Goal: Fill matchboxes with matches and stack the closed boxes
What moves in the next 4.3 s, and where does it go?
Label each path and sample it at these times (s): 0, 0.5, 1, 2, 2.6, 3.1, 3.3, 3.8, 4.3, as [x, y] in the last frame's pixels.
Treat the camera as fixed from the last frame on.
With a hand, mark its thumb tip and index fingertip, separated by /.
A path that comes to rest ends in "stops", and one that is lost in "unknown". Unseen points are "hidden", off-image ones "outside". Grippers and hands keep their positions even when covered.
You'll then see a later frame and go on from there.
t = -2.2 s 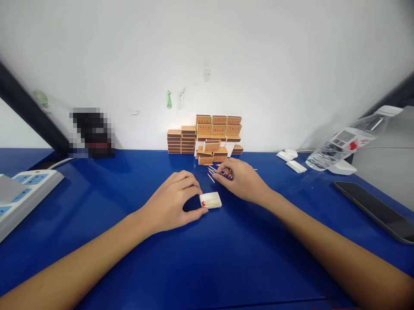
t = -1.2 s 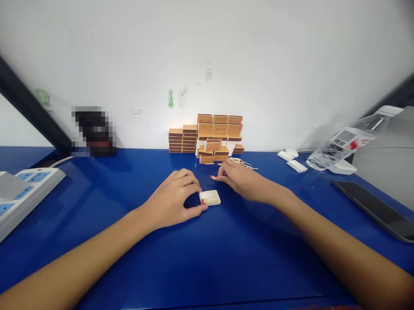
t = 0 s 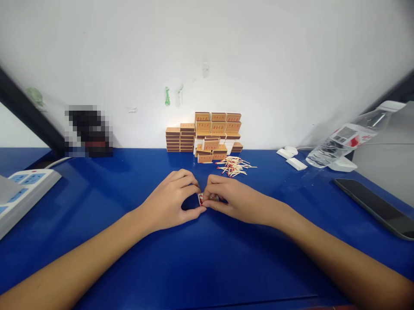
few red-tipped matches: hidden hidden hidden hidden hidden [221, 171] [222, 173] [204, 196] [205, 197]
right hand: [206, 202]/[207, 206] [219, 173]/[220, 174] [219, 180]/[221, 186] [212, 168]/[212, 169] [217, 178]/[217, 183] [225, 172]/[226, 173] [223, 171]/[227, 177] [209, 195]/[212, 200] [213, 195]/[215, 200]

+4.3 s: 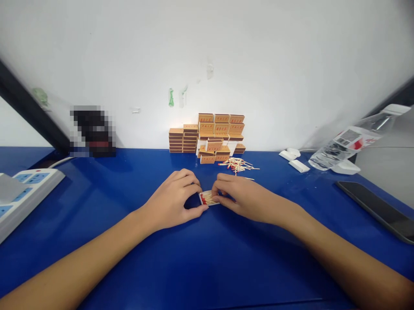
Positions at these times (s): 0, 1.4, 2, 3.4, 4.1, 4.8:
few red-tipped matches: [208, 198] [213, 186] hidden hidden hidden hidden
right hand: [216, 196]/[218, 202] [219, 176]/[221, 177] [216, 189]/[213, 190] [211, 201]/[211, 203] [246, 176]/[245, 180] [246, 183]/[249, 181]

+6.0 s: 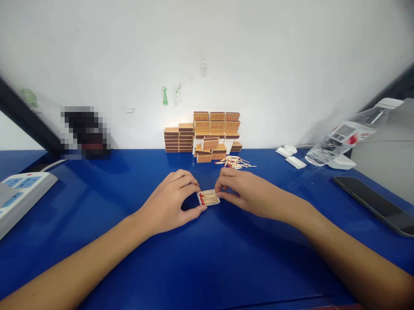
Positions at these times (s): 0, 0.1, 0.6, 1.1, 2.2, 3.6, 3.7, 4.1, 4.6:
red-tipped match: hidden hidden [243, 185] [242, 185] [220, 183] hidden hidden hidden hidden
few red-tipped matches: hidden hidden hidden hidden hidden [242, 190] [242, 190] [231, 184] [220, 186]
right hand: [219, 192]/[219, 197] [219, 193]/[220, 197] [235, 175]/[242, 180] [242, 187]/[252, 194] [227, 181]/[228, 187] [242, 188]/[244, 183] [243, 190]/[246, 189] [231, 185]/[233, 182] [223, 184]/[226, 189]

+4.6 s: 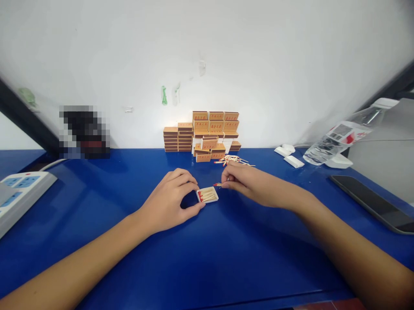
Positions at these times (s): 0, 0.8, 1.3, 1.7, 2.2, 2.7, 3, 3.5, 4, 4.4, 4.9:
red-tipped match: hidden hidden hidden [229, 177] [228, 180] [208, 192] hidden hidden hidden hidden hidden
red-tipped match: hidden hidden hidden hidden hidden hidden hidden hidden [243, 161] [237, 157] [213, 183]
right hand: [222, 183]/[225, 188] [223, 177]/[225, 182] [217, 188]/[204, 189] [234, 178]/[236, 179] [230, 176]/[234, 180] [212, 186]/[209, 189] [229, 166]/[229, 169] [234, 166]/[237, 166] [239, 164]/[248, 168] [241, 157]/[245, 160] [217, 183]/[218, 186]

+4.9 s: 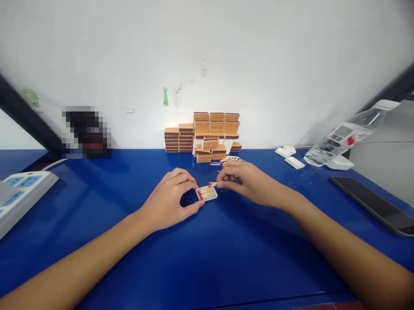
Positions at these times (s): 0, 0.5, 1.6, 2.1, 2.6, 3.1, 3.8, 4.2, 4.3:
red-tipped match: [213, 183] [208, 192] hidden hidden hidden hidden hidden hidden hidden
red-tipped match: hidden hidden hidden hidden [235, 172] [234, 172] [208, 194] hidden hidden
right hand: [218, 183]/[218, 186] [213, 189]/[212, 192] [213, 189]/[210, 193] [221, 177]/[221, 181] [240, 172]/[241, 170] [236, 171]/[242, 175] [210, 191]/[213, 193] stops

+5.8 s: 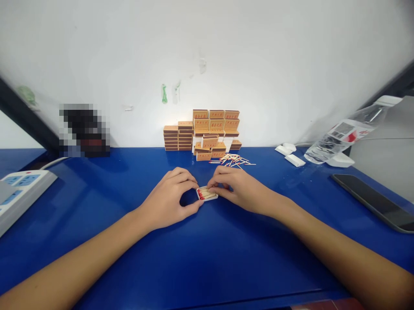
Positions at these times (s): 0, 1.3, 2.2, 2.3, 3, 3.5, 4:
open white matchbox tray: [207, 194] [206, 194] [206, 195] [206, 193] [207, 189] [207, 189] [203, 182]
left hand: [202, 201]/[202, 193] [202, 202]/[202, 194] [202, 202]/[202, 194] [203, 202]/[203, 194] [201, 196]/[202, 189] [200, 196]/[200, 189] [199, 191]/[197, 181]
right hand: [212, 188]/[207, 191] [216, 186]/[217, 189] [209, 190]/[209, 193] [210, 188]/[209, 192] [248, 160]/[248, 162] [250, 144]/[251, 149] [242, 138]/[250, 144]

